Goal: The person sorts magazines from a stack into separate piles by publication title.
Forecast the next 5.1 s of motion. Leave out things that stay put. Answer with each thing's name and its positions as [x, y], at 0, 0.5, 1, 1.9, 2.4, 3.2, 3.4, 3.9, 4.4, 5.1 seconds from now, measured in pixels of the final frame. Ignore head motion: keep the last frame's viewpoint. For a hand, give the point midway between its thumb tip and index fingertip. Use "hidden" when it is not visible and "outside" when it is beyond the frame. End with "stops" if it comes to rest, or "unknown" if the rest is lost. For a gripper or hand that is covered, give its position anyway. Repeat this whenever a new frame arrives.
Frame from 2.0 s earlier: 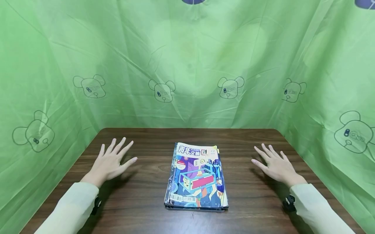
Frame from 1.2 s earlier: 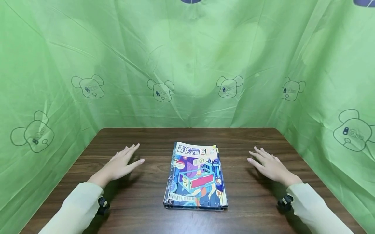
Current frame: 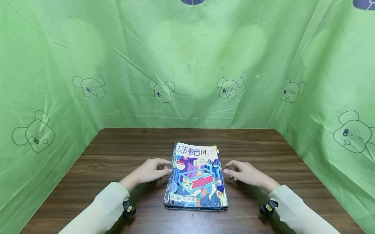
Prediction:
colorful cartoon-cover magazine: [196, 175] [197, 175] [198, 175] [201, 174] [195, 169] [173, 162] [165, 160] [144, 161] [130, 164] [127, 170]
left hand: [170, 168] [174, 169] [177, 169] [180, 167] [174, 163] [151, 154] [142, 153] [123, 155] [108, 158] [105, 165]
right hand: [225, 170] [221, 176] [220, 177] [220, 173] [214, 169] [193, 162] [185, 160] [162, 160] [148, 161] [145, 166]

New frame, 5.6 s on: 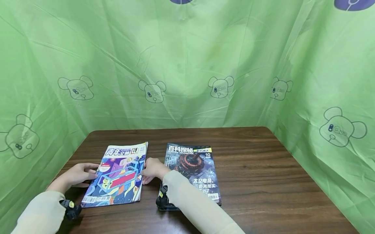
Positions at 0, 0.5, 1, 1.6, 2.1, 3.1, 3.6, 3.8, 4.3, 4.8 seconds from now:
dark science magazine: [189, 176] [189, 176] [189, 176] [189, 176] [189, 176] [190, 175] [191, 175] [196, 172] [209, 170] [217, 167]
left hand: [95, 173] [95, 172] [108, 163] [148, 161] [161, 168] [164, 172] [166, 170] [171, 168] [183, 165] [191, 162]
right hand: [140, 173] [139, 174] [152, 161] [170, 160] [190, 165] [212, 170] [213, 169] [216, 167] [228, 166] [237, 162]

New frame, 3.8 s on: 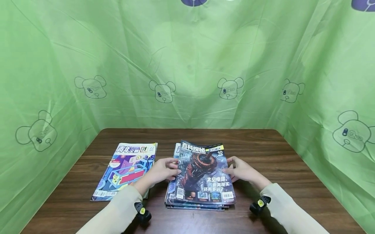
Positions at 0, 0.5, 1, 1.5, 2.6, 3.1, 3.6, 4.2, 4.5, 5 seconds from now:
dark science magazine: [203, 172] [216, 171] [225, 168] [242, 168] [264, 173] stops
left hand: [179, 167] [191, 164] [199, 161] [215, 162] [241, 172] unknown
right hand: [224, 168] [236, 167] [245, 163] [263, 161] [287, 168] [286, 170] [286, 170] [273, 163] [257, 160] [231, 162]

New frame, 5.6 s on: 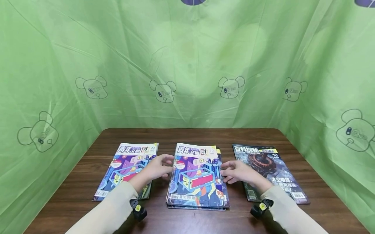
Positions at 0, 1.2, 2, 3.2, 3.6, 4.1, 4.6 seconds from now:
colorful cartoon-cover magazine: [197, 175] [194, 175] [194, 172] [189, 171] [183, 167] [163, 162] [140, 162]
left hand: [173, 165] [172, 172] [172, 169] [167, 165] [159, 162] [139, 158] [116, 157]
right hand: [220, 171] [217, 173] [217, 173] [212, 168] [205, 163] [184, 158] [162, 157]

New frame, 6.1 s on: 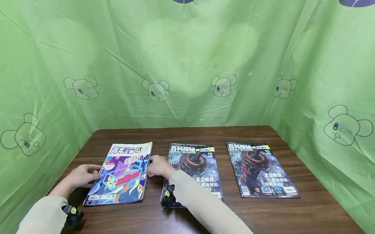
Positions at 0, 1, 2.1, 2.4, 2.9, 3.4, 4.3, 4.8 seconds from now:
dark science magazine: [192, 175] [192, 175] [192, 175] [192, 175] [192, 174] [192, 174] [195, 173] [200, 170]
left hand: [98, 172] [111, 161] [160, 166] [166, 169] [167, 170] [167, 170] [169, 168] [175, 165]
right hand: [146, 166] [154, 162] [196, 163] [205, 165] [214, 166] [214, 167] [216, 166] [220, 162]

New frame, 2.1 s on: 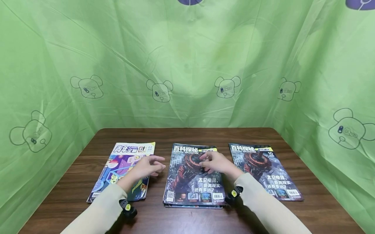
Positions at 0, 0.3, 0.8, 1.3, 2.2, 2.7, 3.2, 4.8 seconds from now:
dark science magazine: [195, 175] [195, 175] [195, 175] [195, 174] [197, 173] [203, 170] [212, 167] [266, 174]
left hand: [163, 165] [168, 168] [169, 170] [170, 170] [172, 167] [177, 164] [186, 160] [242, 174]
right hand: [199, 163] [208, 165] [216, 167] [217, 168] [218, 166] [223, 163] [234, 159] unknown

